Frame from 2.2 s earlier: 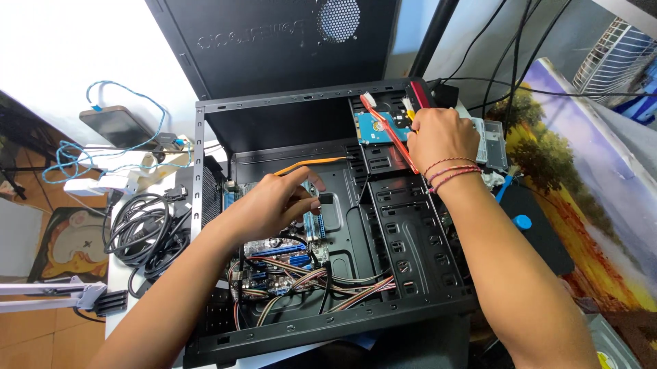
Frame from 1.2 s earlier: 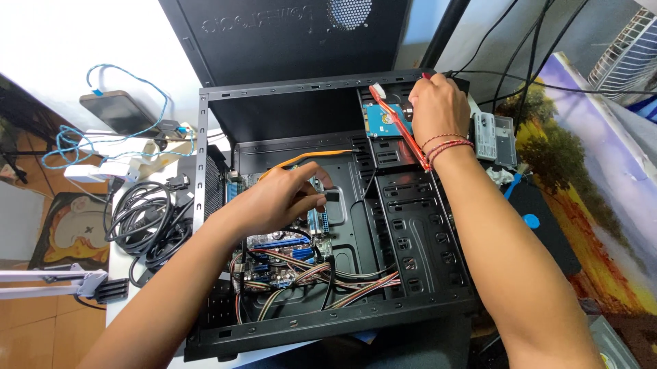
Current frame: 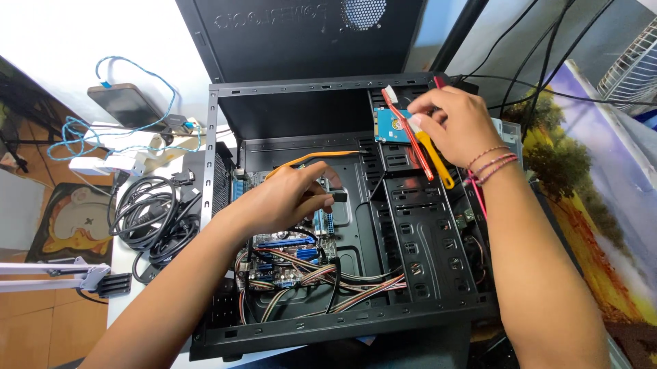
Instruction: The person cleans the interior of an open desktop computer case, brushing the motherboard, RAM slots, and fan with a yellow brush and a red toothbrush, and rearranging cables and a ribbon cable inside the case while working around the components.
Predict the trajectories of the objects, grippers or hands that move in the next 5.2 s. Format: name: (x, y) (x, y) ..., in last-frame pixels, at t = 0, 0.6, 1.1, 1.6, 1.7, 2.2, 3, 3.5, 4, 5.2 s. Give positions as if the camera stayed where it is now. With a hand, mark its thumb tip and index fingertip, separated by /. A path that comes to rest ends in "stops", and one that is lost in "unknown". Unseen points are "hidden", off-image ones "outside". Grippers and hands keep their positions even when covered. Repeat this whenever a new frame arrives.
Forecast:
yellow brush with white bristles: (432, 154) (431, 154) (372, 145) (339, 174) (340, 170) (343, 176) (338, 183) (339, 179) (351, 143) (344, 174)
left hand: (331, 199)/(333, 186) (328, 196)/(336, 184) (326, 190)/(336, 181) (310, 193)/(320, 178) (309, 196)/(320, 177) (307, 195)/(321, 178) (307, 197)/(317, 176) stops
right hand: (415, 121)/(414, 111) (429, 158)/(440, 163) (377, 143)/(380, 138) (338, 176)/(334, 169) (342, 168)/(342, 164) (341, 176)/(339, 174) (335, 186)/(335, 180) (338, 182)/(337, 178) (360, 133)/(349, 135) (344, 178)/(331, 176)

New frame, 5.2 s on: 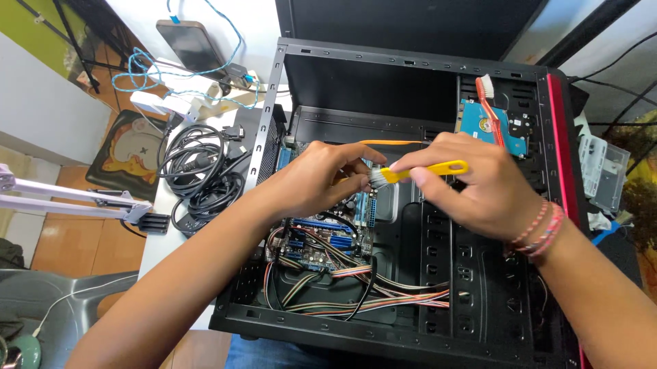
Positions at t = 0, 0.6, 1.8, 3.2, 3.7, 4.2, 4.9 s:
yellow brush with white bristles: (417, 172) (426, 174) (431, 165) (445, 155) (416, 186) stops
orange flat SATA cable: (370, 142) (370, 142) (370, 142) (371, 145) (343, 123) (323, 125) (323, 126)
left hand: (367, 183)/(382, 159) (366, 184)/(382, 161) (364, 182)/(382, 159) (369, 173)/(370, 159) (364, 150)/(359, 155) stops
right hand: (416, 177)/(401, 170) (407, 181)/(396, 172) (412, 175)/(398, 166) (423, 158)/(413, 148) (397, 184)/(382, 171) (403, 183)/(388, 168) (404, 182)/(389, 167)

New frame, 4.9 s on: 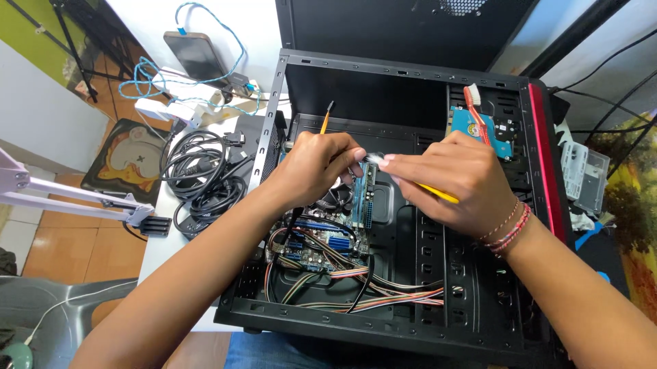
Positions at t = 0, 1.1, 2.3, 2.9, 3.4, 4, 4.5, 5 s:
yellow brush with white bristles: (414, 182) (406, 182) (468, 174) (471, 179) (465, 181) stops
red toothbrush: (481, 126) (481, 126) (481, 126) (481, 126) (484, 129) (490, 102) (449, 104) (499, 92)
orange flat SATA cable: (323, 128) (322, 127) (329, 130) (331, 131) (335, 132) (341, 133) (360, 164) (360, 170)
left hand: (361, 151)/(358, 162) (362, 148)/(360, 161) (365, 153)/(362, 166) (365, 155)/(363, 165) (367, 157)/(365, 165) (367, 160)/(373, 158) (387, 164)/(401, 144) (426, 158)/(445, 155)
right hand: (400, 182)/(386, 167) (398, 181)/(385, 172) (434, 184)/(448, 142) (446, 186)/(459, 126) (469, 143)/(489, 140) (485, 122)/(497, 112) (462, 116)/(463, 104) (512, 100)/(501, 124)

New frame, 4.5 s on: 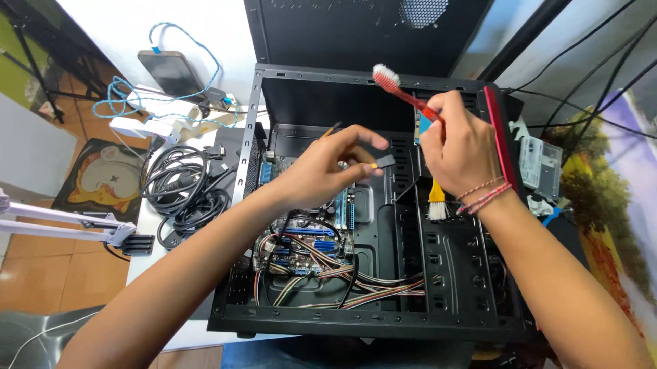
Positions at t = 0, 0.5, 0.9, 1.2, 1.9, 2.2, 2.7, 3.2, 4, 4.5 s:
red toothbrush: (423, 108) (466, 97) (457, 128) (440, 136) (431, 145) (434, 139) (433, 142) (437, 141) (423, 150) (416, 149)
orange flat SATA cable: (344, 167) (345, 173) (340, 176) (343, 176) (351, 175) (354, 175) (353, 176) (355, 176) (359, 170) (393, 151)
left hand: (370, 166)/(381, 146) (405, 158)/(421, 155) (396, 154)/(409, 130) (393, 156)/(416, 118) (391, 153)/(415, 113) (393, 152)/(416, 113) (391, 154)/(412, 116) (396, 156)/(414, 116) (398, 155)/(410, 111) (392, 157)/(409, 114)
right hand: (434, 118)/(434, 107) (476, 101)/(469, 124) (463, 130)/(469, 142) (444, 140)/(451, 147) (435, 149)/(445, 155) (439, 144)/(444, 158) (437, 146)/(450, 163) (440, 144)/(451, 159) (425, 152)/(441, 113) (423, 154)/(417, 137)

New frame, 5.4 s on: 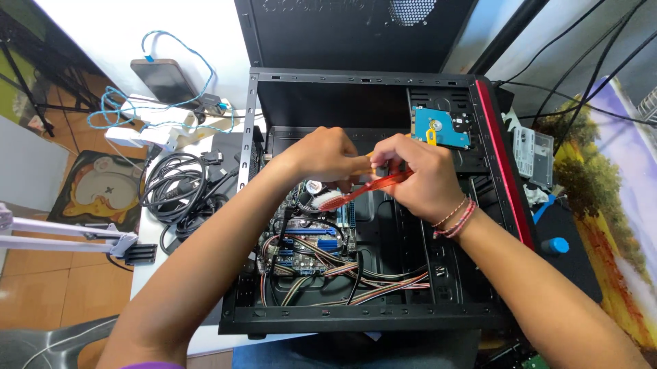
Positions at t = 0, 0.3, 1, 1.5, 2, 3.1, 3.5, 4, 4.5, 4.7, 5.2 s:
red toothbrush: (372, 186) (369, 164) (366, 180) (367, 205) (366, 201) (363, 204) (363, 199) (361, 202) (361, 208) stops
orange flat SATA cable: (368, 170) (360, 174) (355, 182) (352, 143) (339, 145) (340, 141) (342, 143) (336, 135) stops
left hand: (372, 166)/(349, 179) (330, 176)/(317, 177) (323, 200)/(339, 200) (330, 210)/(342, 185) (331, 232)/(340, 187) (323, 223)/(337, 170) (322, 219)/(334, 171) (319, 211)/(334, 164) (319, 212)/(335, 166) (318, 210)/(334, 165) (318, 207)/(331, 162)
right hand: (369, 174)/(377, 160) (364, 185)/(371, 156) (377, 180)/(373, 178) (373, 207)/(368, 208) (373, 202)/(370, 200) (381, 210)/(360, 201) (379, 206)/(359, 195) (374, 209)/(354, 199) (372, 218)/(352, 214) (374, 212)/(356, 205) (382, 217)/(358, 207)

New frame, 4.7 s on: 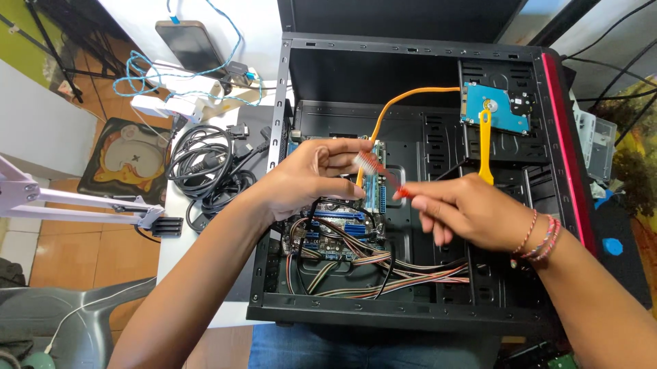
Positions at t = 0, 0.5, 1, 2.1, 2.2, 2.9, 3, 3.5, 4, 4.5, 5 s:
red toothbrush: (401, 191) (402, 195) (429, 136) (433, 104) (435, 103) (426, 167) (430, 151) (429, 147) (428, 151) (433, 153) (435, 156)
orange flat SATA cable: (382, 115) (384, 113) (387, 147) (405, 126) (402, 124) (387, 124) (385, 121) (384, 123) (386, 125) (390, 127) (395, 130)
left hand: (355, 196)/(373, 147) (354, 193)/(371, 144) (365, 179)/(370, 163) (396, 188)/(395, 172) (400, 181)/(392, 158) (378, 188)/(375, 145) (379, 185)/(374, 143) (376, 185)/(372, 145) (376, 189)/(371, 146) (376, 195)/(374, 153) (377, 197)/(378, 154)
right hand: (414, 201)/(392, 192) (423, 207)/(395, 194) (443, 151)/(428, 150) (407, 124)/(412, 118) (406, 125)/(411, 123) (435, 169)/(433, 162) (439, 153)/(440, 148) (440, 149)/(439, 141) (439, 154)/(438, 146) (442, 158)/(443, 150) (443, 161)/(443, 154)

